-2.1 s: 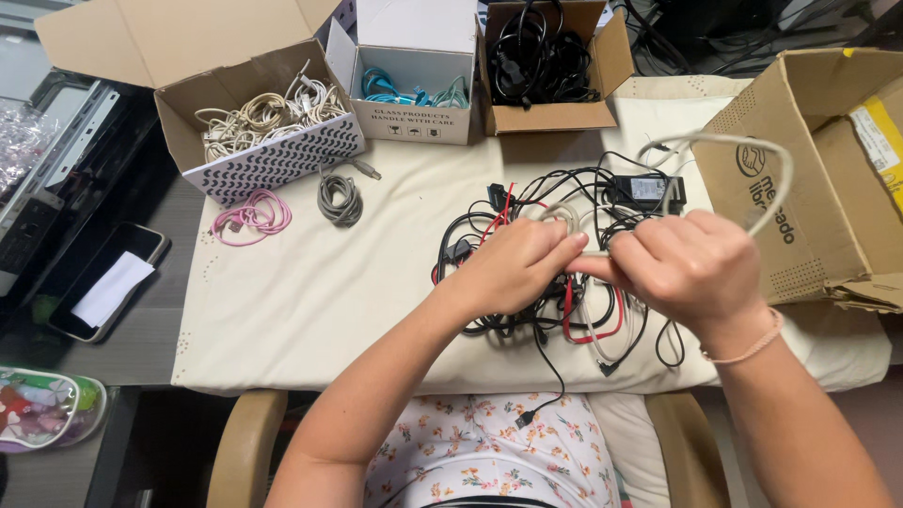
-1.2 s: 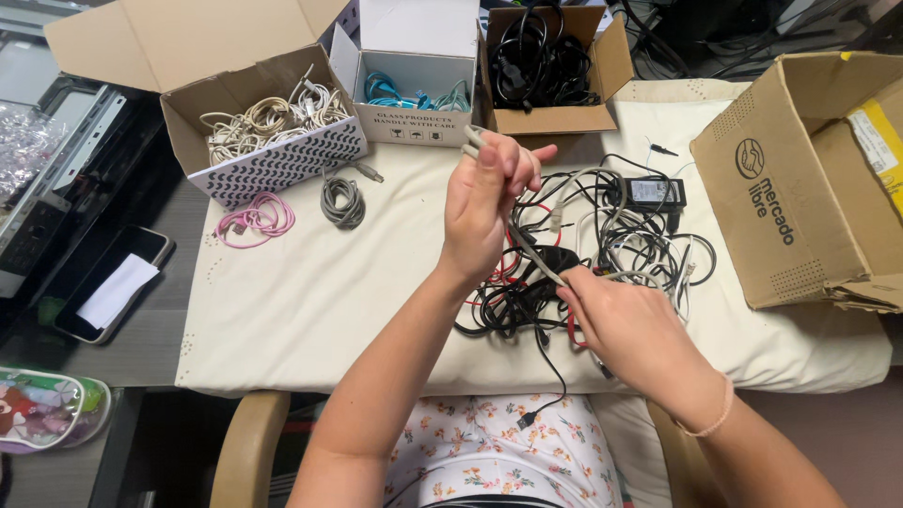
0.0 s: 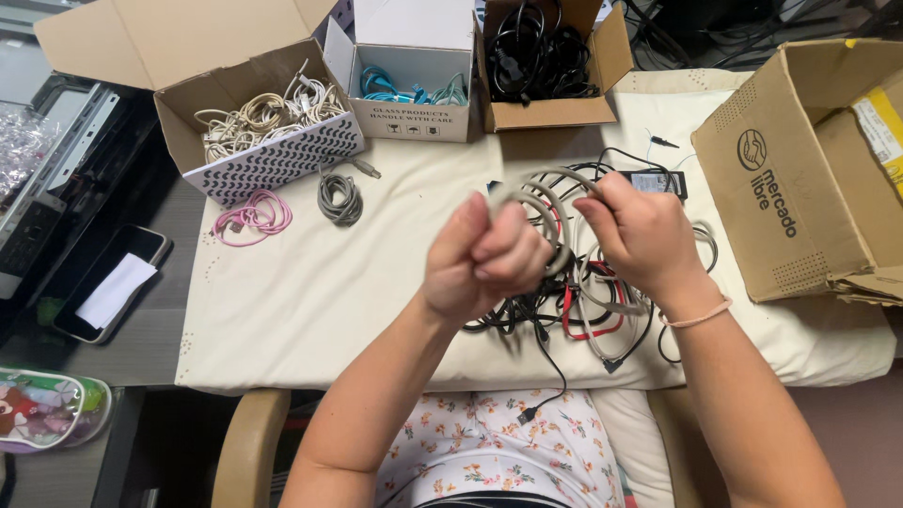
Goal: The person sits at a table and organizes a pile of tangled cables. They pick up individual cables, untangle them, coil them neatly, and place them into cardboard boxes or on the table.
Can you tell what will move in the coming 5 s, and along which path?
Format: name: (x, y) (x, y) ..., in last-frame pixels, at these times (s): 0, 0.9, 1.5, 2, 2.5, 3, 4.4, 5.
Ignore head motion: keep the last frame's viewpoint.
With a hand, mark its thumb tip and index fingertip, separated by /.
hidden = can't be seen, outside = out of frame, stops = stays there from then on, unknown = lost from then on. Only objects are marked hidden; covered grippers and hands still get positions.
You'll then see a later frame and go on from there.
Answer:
thick beige-gray cable: (547, 226) (566, 233) (534, 208) (417, 132) (472, 167) (568, 273) (561, 257) (570, 256)
left hand: (473, 194)/(479, 257) (570, 239)/(543, 265) (500, 188)/(484, 241) (345, 102)/(375, 120) (495, 164)/(513, 175) (543, 254)/(544, 314) (534, 242)/(515, 293) (568, 235)/(560, 254)
right hand: (584, 202)/(599, 214) (588, 261)/(650, 245) (577, 205)/(569, 203) (595, 268)/(562, 249) (629, 401)/(602, 408) (737, 141)/(715, 158) (559, 283)/(572, 243) (582, 259)/(600, 234)

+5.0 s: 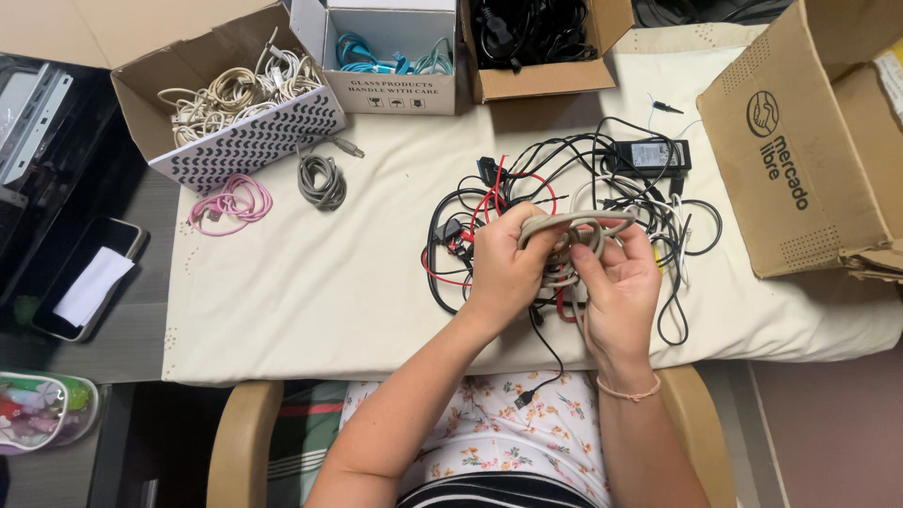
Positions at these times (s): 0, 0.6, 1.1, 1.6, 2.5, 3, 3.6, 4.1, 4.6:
thick beige-gray cable: (567, 243) (564, 238) (557, 236) (550, 225) (533, 211) (564, 234) (566, 254) (549, 247) (549, 233)
left hand: (564, 221)/(556, 242) (570, 224)/(551, 244) (551, 203)/(545, 239) (547, 202)/(541, 241) (523, 171)/(517, 200) (540, 182)/(541, 223) (542, 189)/(553, 237) (505, 186)/(528, 236) (518, 186)/(519, 236)
right hand: (580, 245)/(600, 218) (595, 235)/(583, 222) (540, 278)/(588, 242) (537, 267)/(543, 252) (560, 295)/(561, 285) (564, 267)/(576, 257) (586, 248)/(569, 235) (574, 276)/(554, 243) (529, 251)/(540, 241)

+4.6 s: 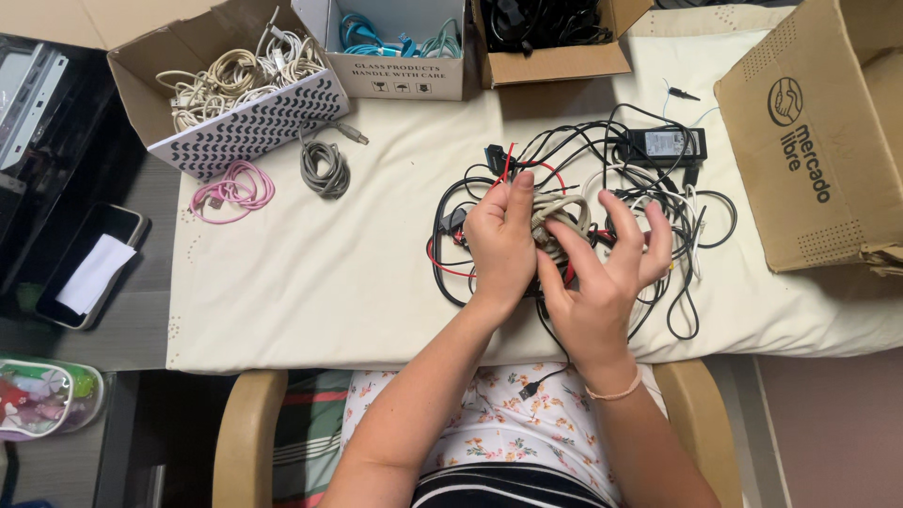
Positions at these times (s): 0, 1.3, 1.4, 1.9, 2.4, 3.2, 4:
thick beige-gray cable: (559, 226) (507, 212) (497, 205) (455, 197) (338, 219) stops
left hand: (527, 177)/(527, 228) (450, 181)/(488, 218) (452, 185)/(477, 211) (450, 216)/(443, 196) (322, 233)/(324, 227) (304, 256)/(291, 240) (490, 244)/(481, 221)
right hand: (537, 244)/(549, 234) (561, 232)/(548, 205) (531, 223)/(536, 194) (443, 237)/(486, 168) (361, 216)/(352, 183) (355, 210)/(359, 179) (583, 258)/(582, 225)

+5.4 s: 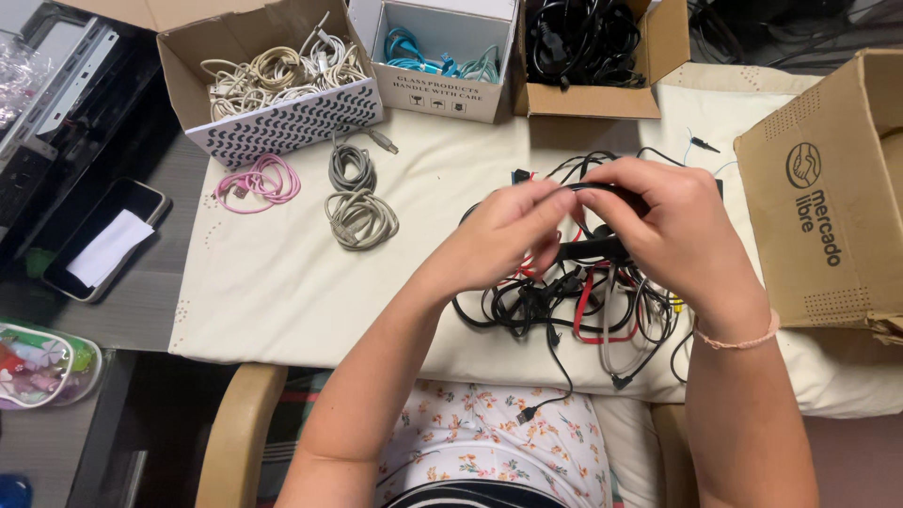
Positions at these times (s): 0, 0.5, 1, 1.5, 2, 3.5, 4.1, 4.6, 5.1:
flat black cable: (590, 195) (476, 91) (508, 196) (540, 259) (442, 154) (561, 266) (563, 267) (556, 282) (571, 274)
left hand: (562, 192)/(574, 206) (296, 57)/outside (487, 168)/(468, 168) (494, 277)/(440, 306) (361, 143)/(370, 155) (553, 262)/(518, 313) (559, 249)/(539, 300) (534, 228)/(545, 287) (548, 232)/(554, 275)
right hand: (585, 195)/(579, 185) (595, 207)/(610, 243) (621, 207)/(636, 234) (590, 214)/(629, 210) (586, 228)/(596, 222) (592, 261)/(561, 256) (587, 280)/(564, 270) (576, 288)/(547, 300) (559, 287)/(607, 270)

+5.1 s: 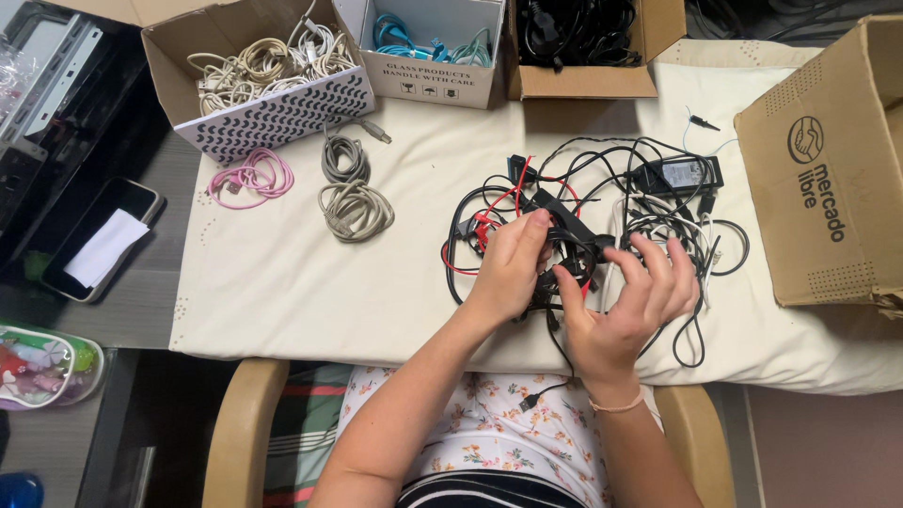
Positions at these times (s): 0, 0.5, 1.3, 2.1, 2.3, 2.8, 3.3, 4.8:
flat black cable: (567, 254) (571, 258) (632, 239) (609, 129) (636, 45) outside (616, 34) hidden
left hand: (543, 212)/(550, 255) (551, 227)/(537, 237) (574, 252)/(579, 233) (590, 134)/(588, 114) (618, 42)/(616, 36) outside (621, 2)/(620, 10) (496, 250)/(499, 229)
right hand: (555, 268)/(603, 248) (598, 265)/(616, 265) (667, 258)/(684, 257) (632, 153)/(649, 133) (646, 78)/(668, 54) (644, 31)/outside (599, 48)/(617, 35) (580, 254)/(582, 240)

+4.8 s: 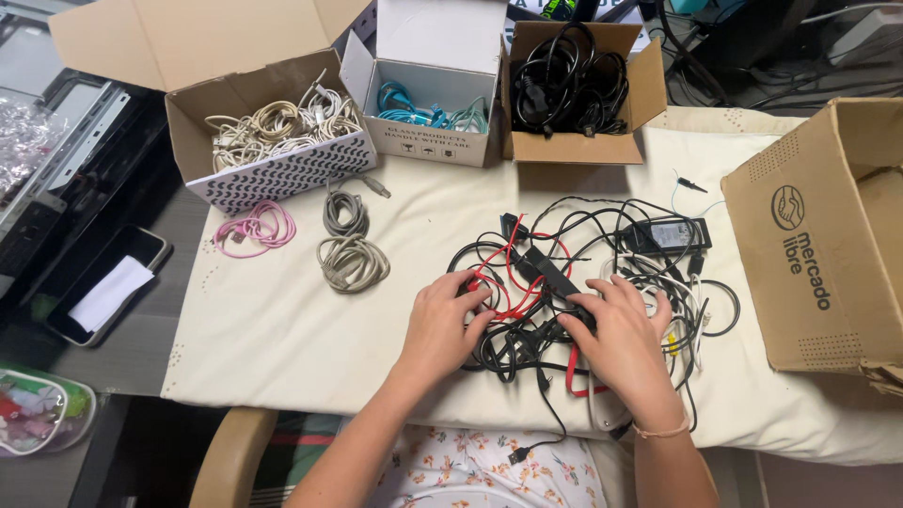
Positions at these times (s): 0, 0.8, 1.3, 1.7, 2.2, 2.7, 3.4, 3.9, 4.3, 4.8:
flat red cable: (516, 285) (508, 222) (533, 284) (444, 255) (539, 318) (526, 280) (479, 225) (565, 308) (507, 252) (539, 306)
left hand: (486, 308)/(490, 287) (532, 200)/(544, 206) (462, 331)/(490, 328) (412, 206)/(413, 193) (517, 347)/(522, 380) (549, 309)/(541, 305) (491, 239)/(512, 227) (549, 297)/(537, 344) (488, 233)/(511, 261) (524, 288)/(529, 313)
right hand: (566, 316)/(569, 301) (531, 261)/(541, 226) (611, 157)/(590, 154) (508, 294)/(510, 292) (561, 296)/(574, 299) (527, 337)/(536, 356) (522, 315)/(526, 334) (566, 297)/(581, 297) (541, 303)/(531, 290) (526, 387)/(509, 385)

